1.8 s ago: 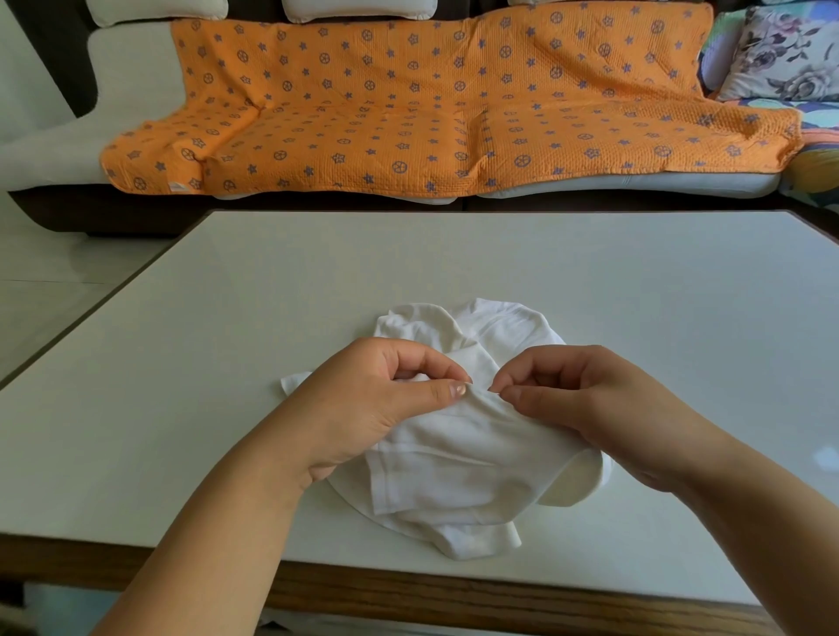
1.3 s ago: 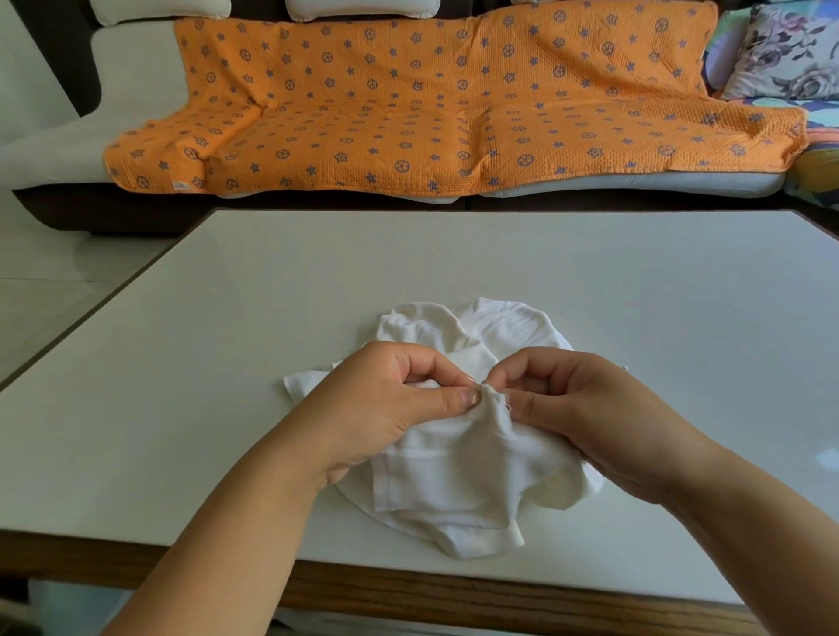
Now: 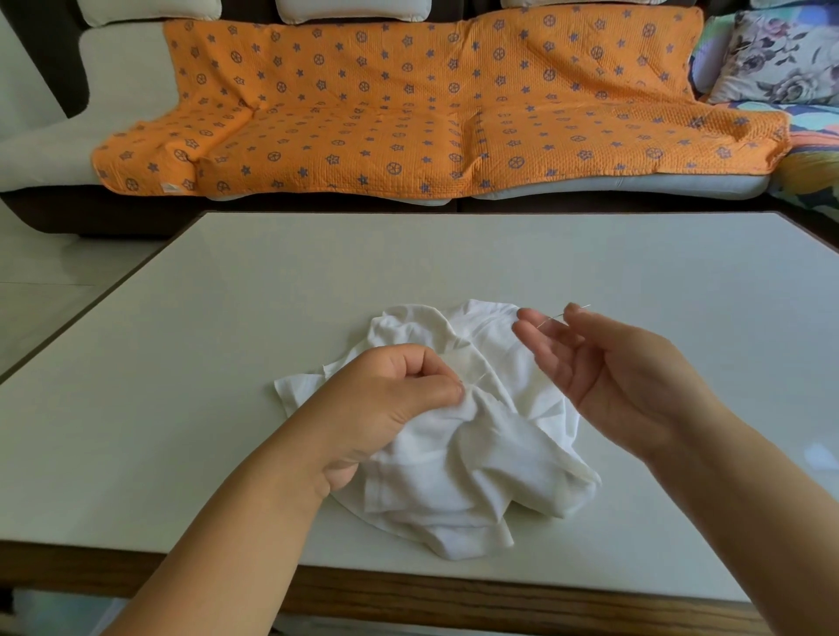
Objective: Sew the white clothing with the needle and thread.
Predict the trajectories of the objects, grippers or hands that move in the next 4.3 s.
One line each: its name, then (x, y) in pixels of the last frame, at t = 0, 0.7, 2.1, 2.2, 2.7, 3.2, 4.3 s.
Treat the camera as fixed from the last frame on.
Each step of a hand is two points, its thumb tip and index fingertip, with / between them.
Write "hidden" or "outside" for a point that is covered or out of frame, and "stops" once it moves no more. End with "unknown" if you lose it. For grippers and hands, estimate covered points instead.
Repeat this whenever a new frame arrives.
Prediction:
white garment: (472, 430) (465, 429) (457, 431) (455, 432) (453, 432) (452, 441) (453, 453)
sewing needle with white thread: (574, 311) (596, 295) (516, 342) (486, 375) (472, 383) (475, 385) (475, 368)
left hand: (471, 394)/(465, 396) (449, 384)/(446, 386) (448, 371)/(454, 373) (447, 373)/(455, 371) (446, 373)/(456, 367) (464, 394)/(473, 384) (480, 388)/(493, 391)
right hand: (565, 313)/(567, 315) (602, 296)/(594, 301) (511, 354)/(513, 364) (496, 382)/(491, 390) (495, 398)/(475, 390) (483, 389)/(477, 391) (478, 376)/(474, 384)

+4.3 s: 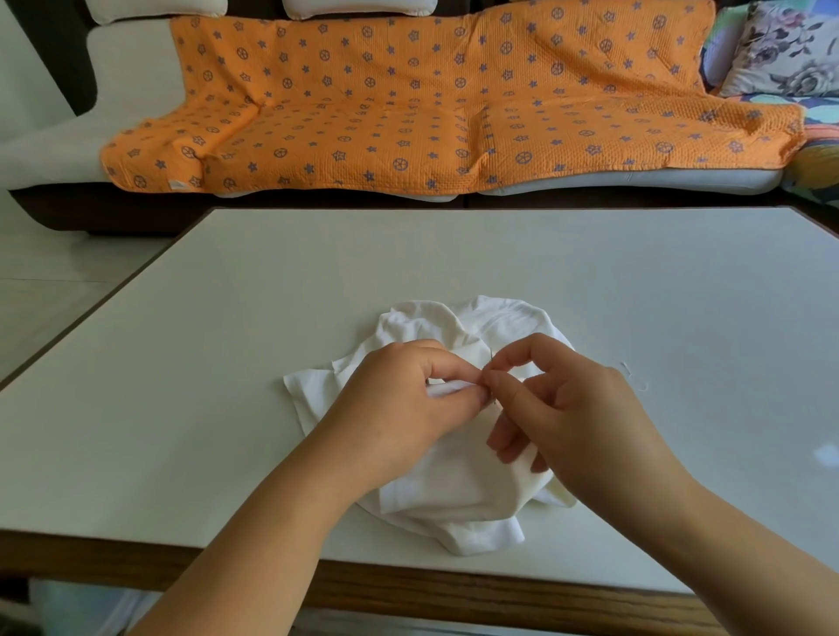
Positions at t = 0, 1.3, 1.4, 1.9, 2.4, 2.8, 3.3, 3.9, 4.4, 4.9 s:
white garment: (465, 449) (475, 435) (474, 434) (463, 439) (462, 436) (463, 437) (463, 438) (465, 436) (465, 443) (475, 431)
sewing needle with white thread: (488, 363) (634, 263) (620, 267) (486, 346) (477, 377) (476, 384) (473, 379) (474, 369) (480, 384) (609, 301)
left hand: (493, 383)/(506, 386) (476, 401)/(484, 398) (475, 403)/(483, 398) (468, 390)/(478, 384) (457, 379)/(466, 375) (457, 379)/(466, 375) (466, 387)/(471, 384) (477, 386)/(482, 382) (486, 397)/(488, 393) (468, 379)/(471, 376)
right hand: (491, 371)/(487, 379) (642, 262)/(638, 268) (622, 267)/(619, 272) (492, 360)/(495, 372) (501, 378)/(481, 390) (496, 387)/(477, 398) (479, 390)/(474, 401) (480, 380)/(474, 385) (488, 368)/(489, 379) (599, 304)/(595, 297)

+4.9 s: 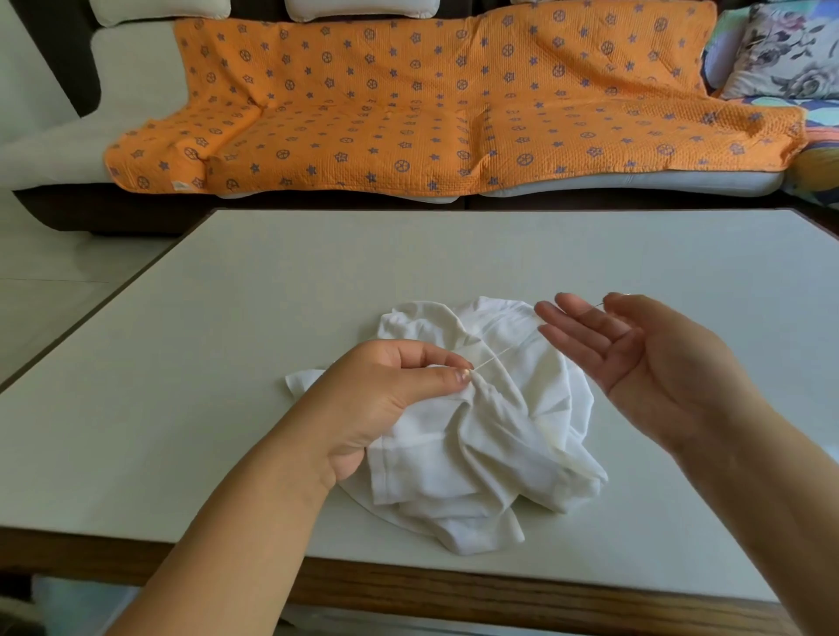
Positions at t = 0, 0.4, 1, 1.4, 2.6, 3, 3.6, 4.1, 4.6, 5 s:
white garment: (476, 430) (475, 428) (445, 432) (445, 433) (446, 438) (443, 450) (472, 433) stops
sewing needle with white thread: (610, 302) (658, 282) (472, 374) (456, 393) (476, 368) (483, 361) (510, 351) (583, 295) (586, 290) (512, 314)
left hand: (469, 379)/(472, 375) (460, 376)/(465, 368) (449, 375)/(460, 373) (445, 373)/(459, 372) (468, 383)/(468, 353) (467, 390)/(487, 369) (480, 390)/(487, 387) (484, 399)/(493, 399) (472, 407)/(483, 406) (468, 394)/(478, 390)
right hand: (599, 304)/(596, 298) (650, 291)/(631, 291) (472, 386)/(472, 397) (462, 390)/(459, 406) (478, 377)/(467, 395) (478, 375)/(479, 373) (522, 328)/(517, 345) (576, 304)/(572, 299) (593, 289)/(586, 290) (521, 319)/(514, 326)

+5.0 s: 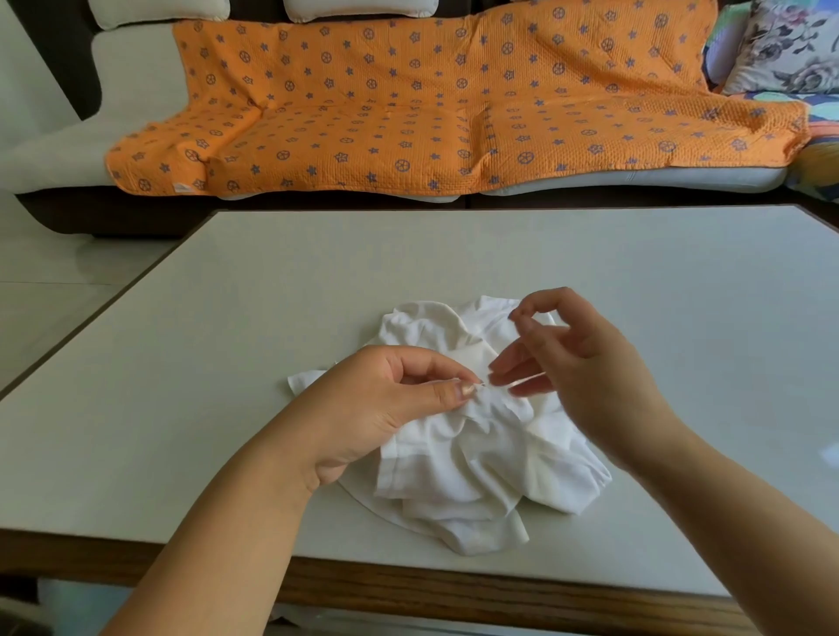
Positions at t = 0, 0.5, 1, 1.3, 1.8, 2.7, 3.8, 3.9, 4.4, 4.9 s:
white garment: (475, 435) (466, 438) (467, 435) (465, 436) (464, 437) (465, 450) (470, 425) (470, 424) (471, 430) (468, 434)
sewing needle with white thread: (514, 315) (474, 381) (477, 392) (476, 393) (474, 393) (471, 393) (634, 305) (643, 307) (504, 337) (492, 349)
left hand: (470, 396)/(480, 391) (451, 393)/(460, 390) (451, 385)/(456, 387) (452, 386)/(456, 389) (451, 392)/(462, 394) (495, 414)/(488, 413) (425, 357)/(433, 355) (422, 355)/(428, 353) (453, 374)/(462, 366) (459, 400)/(464, 374)
right hand: (522, 319)/(516, 326) (486, 388)/(464, 393) (492, 398)/(471, 404) (489, 402)/(470, 404) (480, 403)/(466, 407) (480, 399)/(471, 401) (618, 307)/(618, 309) (628, 309)/(623, 308) (503, 339)/(501, 351) (502, 359)/(508, 370)

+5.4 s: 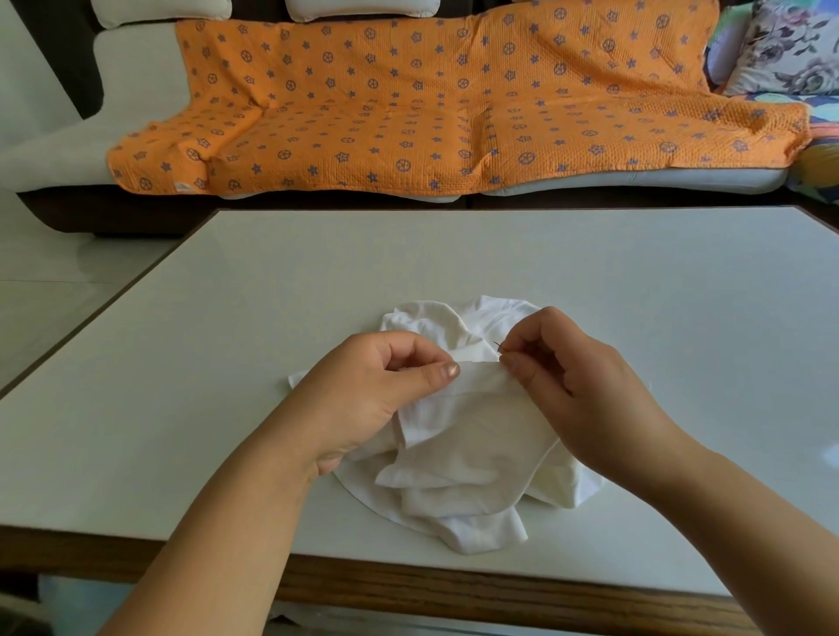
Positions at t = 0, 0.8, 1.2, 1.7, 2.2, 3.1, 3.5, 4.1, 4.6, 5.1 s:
white garment: (468, 430) (468, 430) (467, 428) (467, 429) (468, 429) (465, 432) (466, 431) (465, 433) (465, 436) (459, 454)
sewing needle with white thread: (498, 346) (499, 344) (498, 345) (502, 344) (495, 349) (476, 374) (475, 381) (475, 386) (474, 381) (486, 382)
left hand: (453, 370)/(456, 371) (455, 391)/(463, 361) (447, 366)/(455, 360) (443, 376)/(445, 379) (428, 361)/(432, 375) (459, 370)/(462, 370) (460, 369)/(463, 374) (457, 370)/(460, 374) (468, 380)/(474, 380) (480, 387)/(489, 381)
right hand: (504, 357)/(510, 366) (506, 358)/(509, 363) (507, 359)/(510, 365) (508, 357)/(513, 364) (505, 360)/(506, 367) (483, 375)/(486, 391) (482, 380)/(483, 397) (483, 386)/(487, 402) (481, 382)/(482, 397) (491, 391)/(486, 377)

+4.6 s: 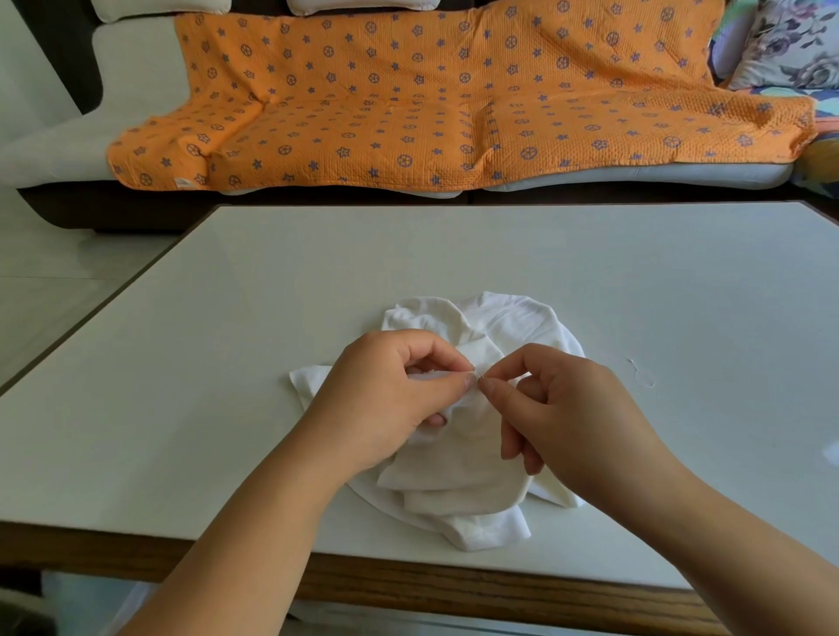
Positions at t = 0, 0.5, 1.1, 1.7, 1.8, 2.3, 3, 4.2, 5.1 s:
white garment: (468, 433) (462, 451) (482, 430) (484, 425) (482, 425) (473, 433) stops
sewing needle with white thread: (477, 378) (489, 378) (569, 292) (603, 269) (605, 268) (478, 367) (483, 384) (481, 380) (475, 379)
left hand: (471, 377)/(478, 376) (484, 383)/(492, 378) (482, 387)/(487, 380) (471, 387)/(479, 385) (472, 386)/(480, 386) (464, 390)/(473, 388) (457, 384)/(465, 386) (452, 382)/(461, 385) (462, 387)/(468, 387)
right hand: (485, 378)/(485, 393) (495, 388)/(490, 373) (564, 307)/(550, 314) (617, 279)/(603, 274) (616, 282)/(604, 276) (489, 364)/(470, 369) (500, 383)/(479, 394) (499, 384)/(481, 395) (485, 386)/(470, 394)

